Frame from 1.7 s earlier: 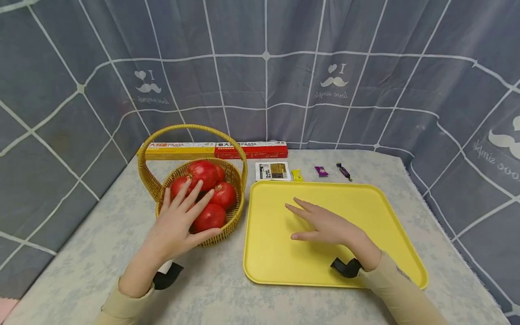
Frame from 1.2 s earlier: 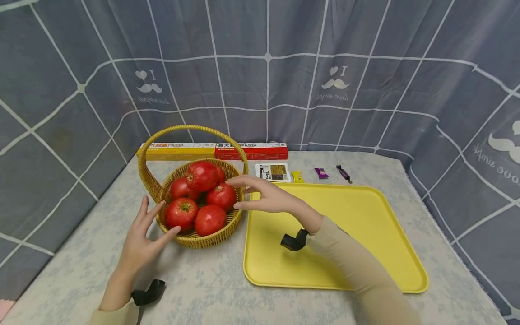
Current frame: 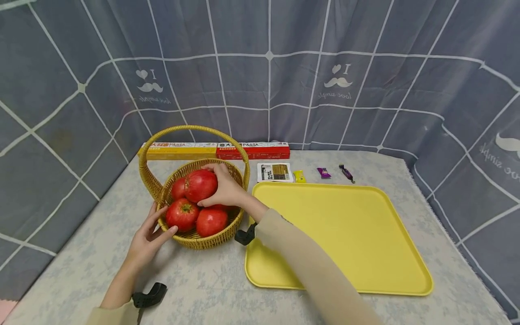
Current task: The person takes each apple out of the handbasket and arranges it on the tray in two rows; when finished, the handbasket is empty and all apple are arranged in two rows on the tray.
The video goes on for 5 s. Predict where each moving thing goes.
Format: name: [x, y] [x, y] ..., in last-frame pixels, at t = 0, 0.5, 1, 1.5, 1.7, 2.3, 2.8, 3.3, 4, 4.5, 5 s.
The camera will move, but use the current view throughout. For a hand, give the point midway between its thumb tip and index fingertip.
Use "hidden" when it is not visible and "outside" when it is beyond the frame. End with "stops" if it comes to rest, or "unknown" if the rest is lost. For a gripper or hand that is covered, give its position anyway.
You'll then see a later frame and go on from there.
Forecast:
red apple: [201, 185] [227, 198] [280, 172] [273, 184] [272, 185] [269, 190] stops
red apple: [211, 221] [211, 221] [211, 221] [211, 221] [211, 221] [211, 221] [211, 221] [211, 221] [210, 221] [211, 218] [250, 196]
right hand: [197, 185] [223, 197] [277, 168] [268, 180] [267, 182] [265, 187] [245, 174] [207, 203] [196, 223] [199, 219] [244, 195]

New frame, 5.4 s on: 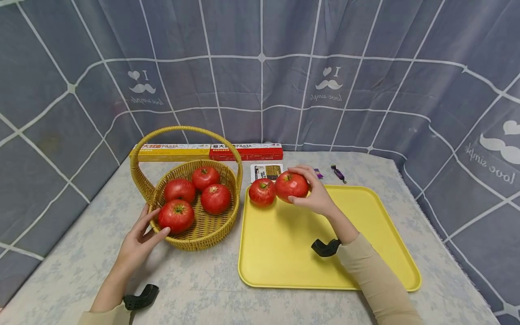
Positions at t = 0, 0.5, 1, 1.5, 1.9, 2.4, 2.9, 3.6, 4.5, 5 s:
red apple: [292, 187] [309, 190] [315, 193] stops
red apple: [216, 199] [216, 199] [216, 199] [216, 199] [216, 199] [216, 199] [208, 203] [204, 203] [308, 175] [350, 181]
right hand: [286, 184] [304, 189] [312, 189] [312, 184] [274, 167] [208, 189] [199, 193] [197, 204] [301, 172] [347, 177]

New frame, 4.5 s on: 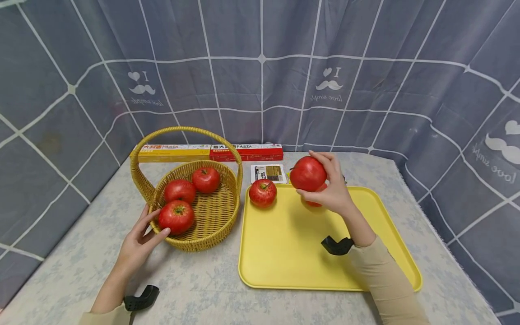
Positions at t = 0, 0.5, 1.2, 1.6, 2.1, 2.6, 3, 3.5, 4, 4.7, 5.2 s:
red apple: [308, 175] [351, 182] [358, 192] stops
red apple: [176, 218] [176, 218] [176, 218] [176, 218] [176, 218] [176, 218] [176, 216] [177, 215] [214, 205] [256, 233] [257, 240]
right hand: [302, 172] [348, 178] [356, 189] [353, 171] [263, 159] [184, 202] [170, 212] [172, 217] [207, 206] [251, 236] [252, 244]

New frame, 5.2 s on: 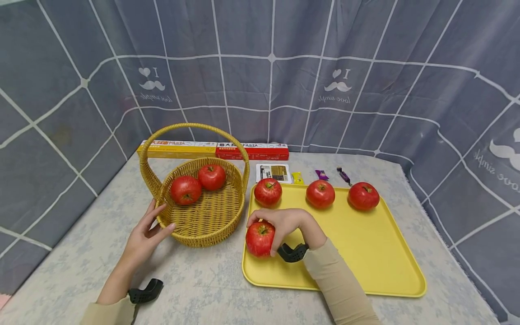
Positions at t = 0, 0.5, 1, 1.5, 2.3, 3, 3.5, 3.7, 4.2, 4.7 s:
red apple: [212, 177] [212, 177] [212, 177] [211, 176] [206, 179] [191, 187] [185, 192] [184, 193] [180, 203] [186, 191]
right hand: [257, 242] [243, 218] [196, 164] [200, 166] [202, 176] [193, 186] [185, 191] [184, 190] [176, 200] [182, 185]

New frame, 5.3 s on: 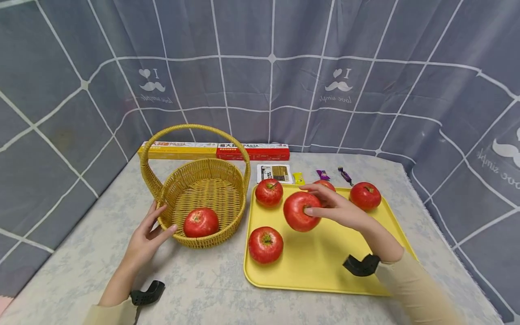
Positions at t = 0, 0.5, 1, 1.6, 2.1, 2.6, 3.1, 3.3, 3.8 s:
red apple: [302, 211] [332, 242] [331, 247] stops
red apple: [202, 223] [202, 223] [202, 223] [202, 223] [202, 223] [201, 223] [206, 211] [212, 197] [317, 173]
right hand: [300, 201] [330, 234] [313, 195] [193, 180] [187, 211] [188, 219] [193, 208] [199, 196] [308, 162]

